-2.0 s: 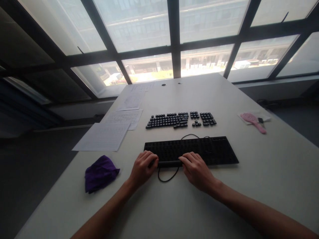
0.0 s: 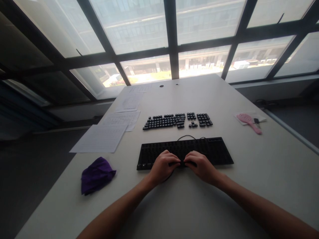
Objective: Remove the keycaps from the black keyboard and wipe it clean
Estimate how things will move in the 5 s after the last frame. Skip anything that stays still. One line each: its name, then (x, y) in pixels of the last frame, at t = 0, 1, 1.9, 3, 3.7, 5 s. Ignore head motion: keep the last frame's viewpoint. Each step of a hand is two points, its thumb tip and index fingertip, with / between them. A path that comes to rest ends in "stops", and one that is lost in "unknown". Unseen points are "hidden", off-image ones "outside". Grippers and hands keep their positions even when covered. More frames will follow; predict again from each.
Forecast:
small black keycap: hidden hidden (179, 129) (192, 163) (193, 162) hidden
small black keycap: hidden hidden (182, 128) (196, 162) (196, 162) hidden
left hand: (181, 164)/(182, 164) (180, 164)/(182, 164) (180, 129)/(181, 129) (192, 164)/(194, 164) (192, 164)/(194, 164) (189, 143)/(191, 140)
right hand: (186, 164)/(184, 164) (188, 164)/(186, 166) (183, 129)/(182, 131) (198, 163)/(196, 166) (198, 163)/(196, 165) (202, 143)/(198, 142)

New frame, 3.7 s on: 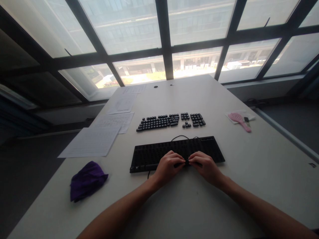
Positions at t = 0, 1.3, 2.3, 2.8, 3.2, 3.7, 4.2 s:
small black keycap: hidden hidden (186, 137) (196, 160) (196, 161) (196, 163) hidden
small black keycap: hidden hidden (190, 131) (200, 160) (199, 160) (200, 162) hidden
left hand: (184, 164)/(186, 164) (182, 143)/(183, 140) (187, 136)/(188, 136) (196, 161)/(197, 161) (197, 162)/(198, 164) (196, 165)/(197, 165) (187, 131)/(188, 128)
right hand: (191, 163)/(189, 165) (194, 143)/(191, 142) (190, 131)/(190, 133) (200, 161)/(200, 163) (201, 161)/(200, 165) (201, 162)/(202, 166) (198, 132)/(197, 132)

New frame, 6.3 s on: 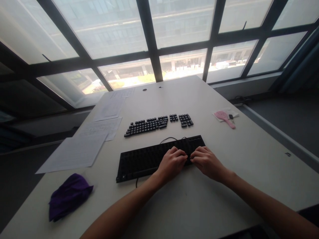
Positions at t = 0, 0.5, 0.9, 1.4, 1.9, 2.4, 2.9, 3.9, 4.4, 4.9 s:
wide black keycap: hidden hidden hidden (185, 128) (195, 145) (200, 157) (200, 158) hidden hidden hidden
small black keycap: hidden hidden hidden (189, 126) (199, 138) (206, 155) (204, 156) hidden hidden hidden
tall black keycap: hidden hidden hidden hidden (192, 122) (192, 122) (192, 122) (191, 122) (204, 138) (208, 152)
left hand: (187, 160)/(188, 160) (186, 158)/(188, 158) (184, 128)/(185, 126) (185, 130)/(187, 130) (193, 148)/(195, 146) (198, 159)/(201, 157) (199, 161)/(201, 161) (197, 161)/(200, 157) stops
right hand: (192, 161)/(193, 165) (194, 162)/(192, 164) (192, 126)/(189, 125) (190, 127)/(189, 129) (200, 138)/(198, 138) (207, 157)/(206, 159) (207, 157)/(205, 161) (191, 124)/(191, 123) (205, 141)/(204, 137) (210, 156)/(207, 150)

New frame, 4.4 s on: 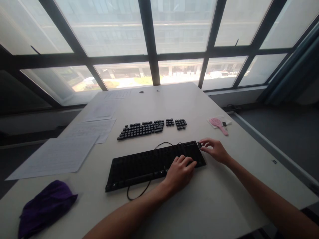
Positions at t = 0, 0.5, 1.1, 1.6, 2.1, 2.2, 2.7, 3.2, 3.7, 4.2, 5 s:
tall black keycap: (200, 145) (203, 159) (201, 159) (201, 161) hidden hidden hidden hidden hidden hidden hidden
long black shift keycap: (120, 138) (120, 138) (120, 138) (120, 138) (118, 140) (118, 141) (116, 142) (114, 145) (96, 160) (101, 179) (106, 188)
small black keycap: hidden hidden hidden hidden hidden hidden hidden (123, 140) (120, 141) (120, 166) (119, 181)
left hand: (194, 168)/(197, 164) (193, 168)/(198, 163) (193, 169)/(197, 163) (192, 169)/(197, 162) (135, 142)/(138, 138) (119, 140)/(120, 137) (118, 143)/(120, 140) (118, 144)/(118, 142) (95, 160)/(101, 158) (104, 182)/(108, 177) (110, 189)/(114, 188)
right hand: (201, 148)/(200, 143) (205, 162)/(202, 157) (205, 162)/(199, 160) (207, 162)/(202, 157) (169, 152)/(164, 151) (152, 150)/(148, 149) (126, 141)/(126, 141) (125, 140)/(125, 143) (123, 145)/(122, 147) (122, 167)/(120, 168) (121, 181)/(118, 183)

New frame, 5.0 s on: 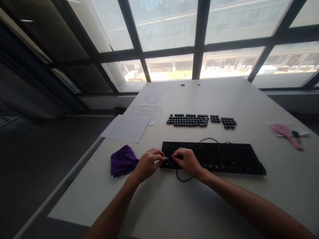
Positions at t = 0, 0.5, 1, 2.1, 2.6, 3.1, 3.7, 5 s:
small black keycap: hidden hidden hidden hidden hidden hidden (174, 127) (176, 160)
small black keycap: hidden hidden hidden hidden hidden hidden (177, 127) (179, 160)
left hand: (166, 161)/(168, 162) (164, 166)/(169, 162) (164, 164)/(168, 158) (165, 162)/(167, 158) (164, 159)/(167, 155) (173, 126)/(175, 123) (175, 128)/(176, 128) (175, 163)/(179, 163)
right hand: (173, 158)/(172, 159) (173, 160)/(172, 162) (171, 161)/(170, 164) (171, 162)/(173, 166) (171, 162)/(172, 165) (181, 127)/(180, 128) (178, 128)/(177, 131) (178, 162)/(179, 165)

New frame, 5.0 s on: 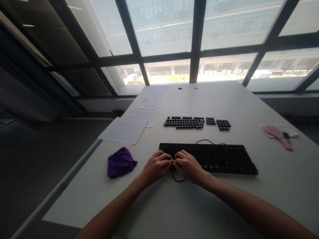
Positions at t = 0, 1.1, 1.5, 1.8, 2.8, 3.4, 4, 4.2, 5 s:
small black keycap: hidden (177, 128) (176, 135) (179, 158) (180, 161) (180, 162) hidden hidden hidden
small black keycap: hidden (180, 128) (180, 133) (185, 157) (183, 162) (184, 163) hidden hidden hidden
small black keycap: hidden hidden hidden hidden hidden hidden hidden (182, 128) (176, 133)
left hand: (171, 164)/(174, 164) (177, 129)/(179, 129) (176, 136)/(177, 135) (179, 160)/(180, 158) (179, 164)/(182, 163) (180, 164)/(181, 166) (183, 128)/(184, 126) (182, 128)/(184, 128) (176, 133)/(176, 132)
right hand: (174, 163)/(174, 166) (180, 129)/(180, 131) (181, 133)/(181, 135) (185, 158)/(185, 160) (183, 164)/(183, 167) (185, 165)/(185, 168) (187, 128)/(186, 128) (187, 128)/(186, 130) (183, 128)/(181, 131)

